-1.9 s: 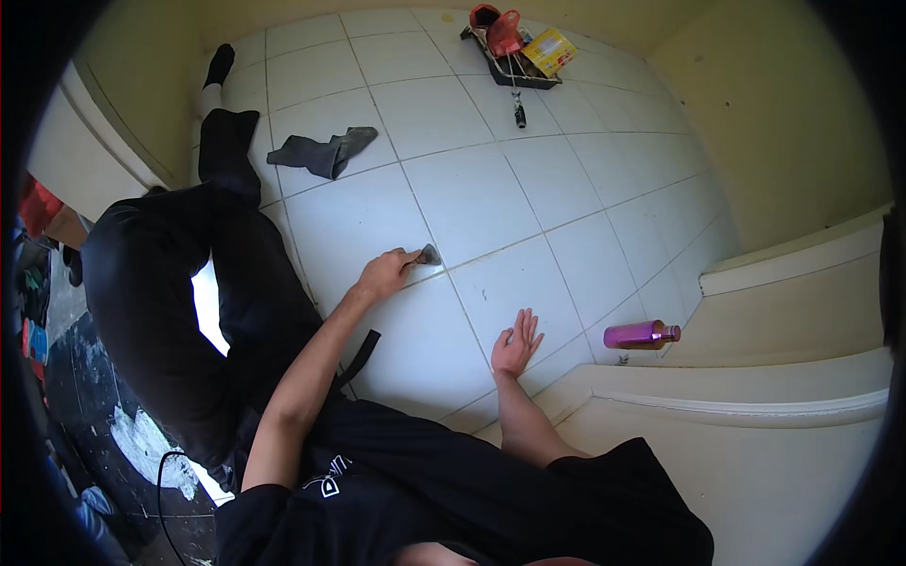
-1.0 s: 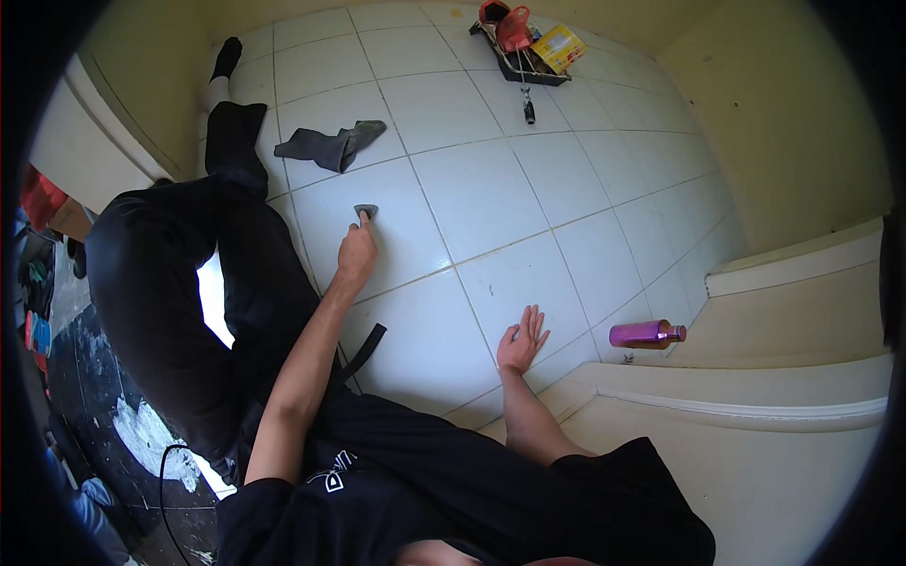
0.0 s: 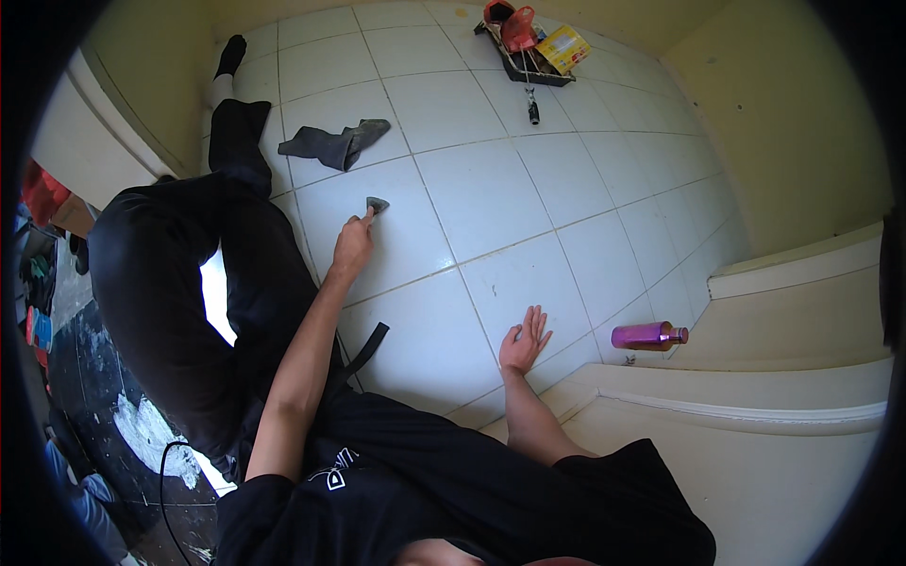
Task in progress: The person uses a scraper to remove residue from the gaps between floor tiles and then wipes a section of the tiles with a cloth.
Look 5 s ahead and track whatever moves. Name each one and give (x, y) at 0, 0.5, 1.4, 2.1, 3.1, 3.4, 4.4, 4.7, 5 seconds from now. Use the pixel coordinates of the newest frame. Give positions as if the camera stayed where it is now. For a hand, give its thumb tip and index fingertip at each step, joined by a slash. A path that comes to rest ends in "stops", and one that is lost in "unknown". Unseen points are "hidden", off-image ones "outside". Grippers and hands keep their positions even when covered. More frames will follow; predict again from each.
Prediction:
metal scraper with wooden handle: (374, 211) (413, 250) (423, 265) (427, 271) (430, 271) stops
left hand: (368, 230)/(378, 210) (403, 255)/(412, 245) (422, 271)/(429, 264) stops

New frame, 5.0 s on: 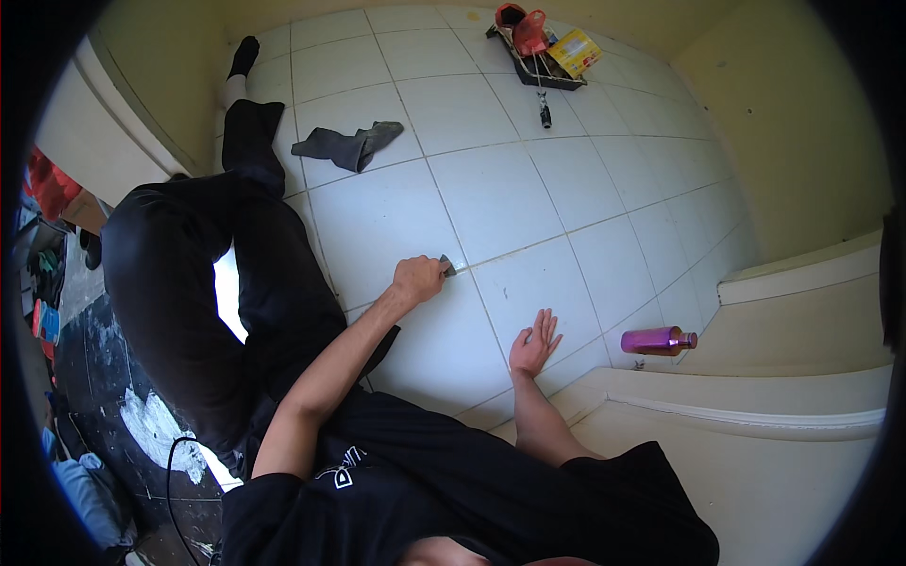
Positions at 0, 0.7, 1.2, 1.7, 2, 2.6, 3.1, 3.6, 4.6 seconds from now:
metal scraper with wooden handle: (444, 267) (443, 273) (441, 269) (437, 264) (435, 261) (412, 238) (387, 220) (382, 218) (391, 219)
left hand: (437, 277)/(445, 272) (435, 278)/(443, 272) (435, 277)/(441, 272) (432, 271)/(440, 260) (428, 268)/(436, 260) (402, 248)/(412, 231) (376, 239)/(377, 215) (373, 232)/(373, 219) (377, 236)/(380, 234)

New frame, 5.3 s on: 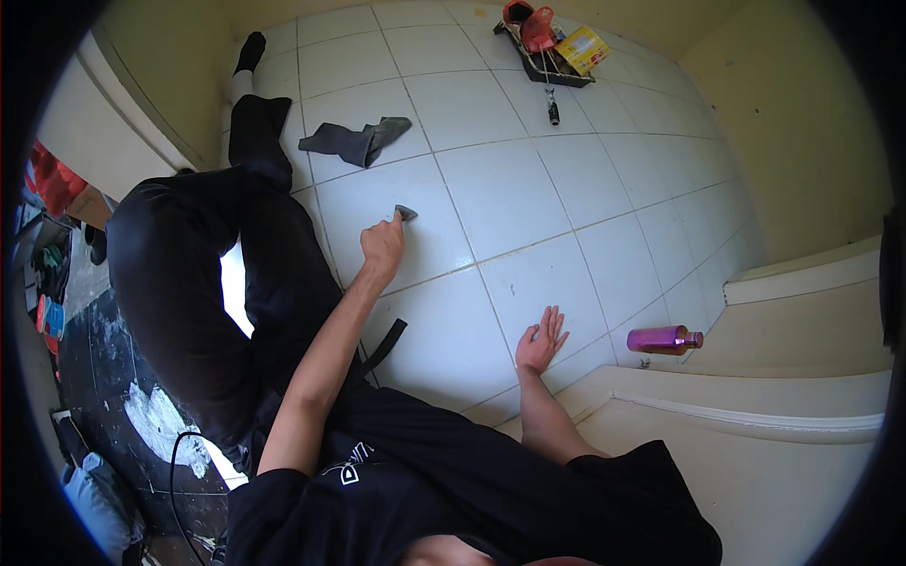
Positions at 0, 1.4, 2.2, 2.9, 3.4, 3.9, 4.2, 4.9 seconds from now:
metal scraper with wooden handle: (402, 216) (393, 201) (400, 200) (417, 218) (417, 216) (426, 229) (425, 228) (427, 252)
left hand: (391, 231)/(396, 218) (388, 215)/(388, 214) (394, 209)/(394, 208) (410, 229)/(416, 220) (411, 230)/(416, 215) (412, 234)/(421, 225) (414, 237)/(426, 225) (417, 255)/(427, 249)

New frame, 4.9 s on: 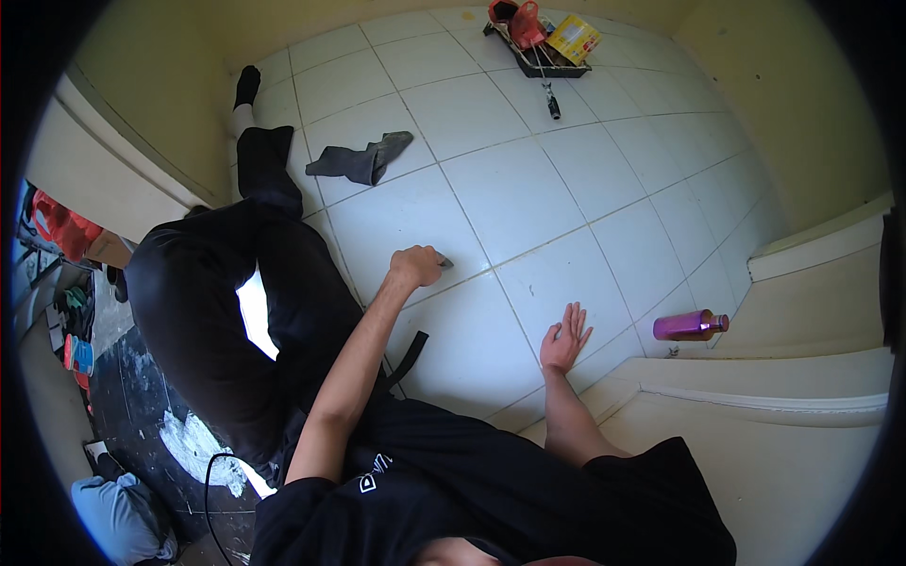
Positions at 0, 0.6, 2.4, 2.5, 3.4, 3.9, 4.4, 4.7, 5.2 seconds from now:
metal scraper with wooden handle: (443, 262) (451, 274) (454, 278) (454, 278) (455, 263) (455, 256) (454, 252) (459, 251) (457, 258)
left hand: (433, 266)/(443, 258) (443, 276)/(439, 275) (448, 277)/(440, 279) (448, 277)/(440, 279) (455, 274)/(451, 274) (445, 271)/(455, 249) (445, 266)/(454, 248) (449, 271)/(459, 250) (450, 264)/(454, 259)

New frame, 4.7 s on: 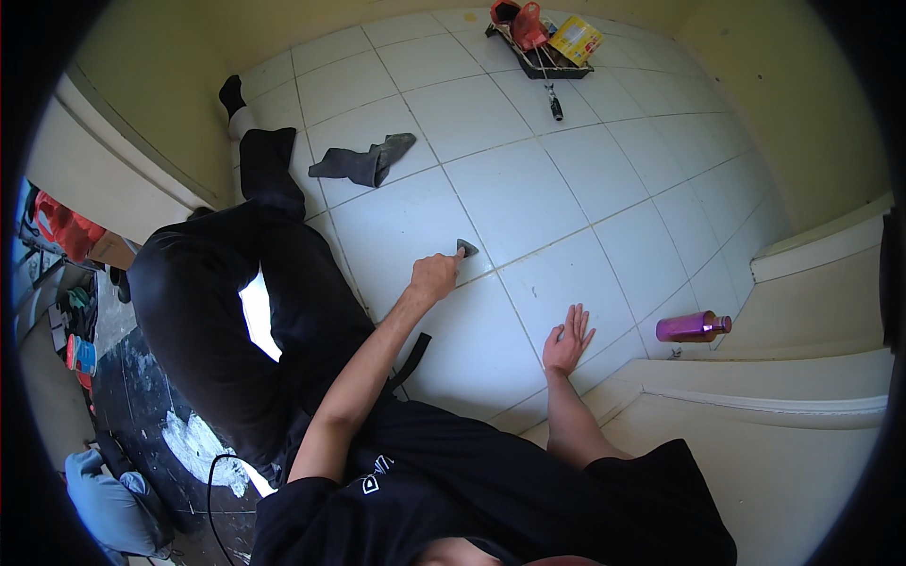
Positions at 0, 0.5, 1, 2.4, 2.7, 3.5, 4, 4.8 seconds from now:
metal scraper with wooden handle: (462, 252) (460, 259) (459, 278) (465, 261) (469, 255) (428, 244) (422, 234) (419, 241)
left hand: (451, 273)/(462, 251) (453, 265)/(457, 261) (452, 275)/(445, 278) (454, 273)/(471, 264) (451, 273)/(471, 259) (427, 251)/(412, 253) (416, 245)/(408, 242) (412, 258)/(404, 267)

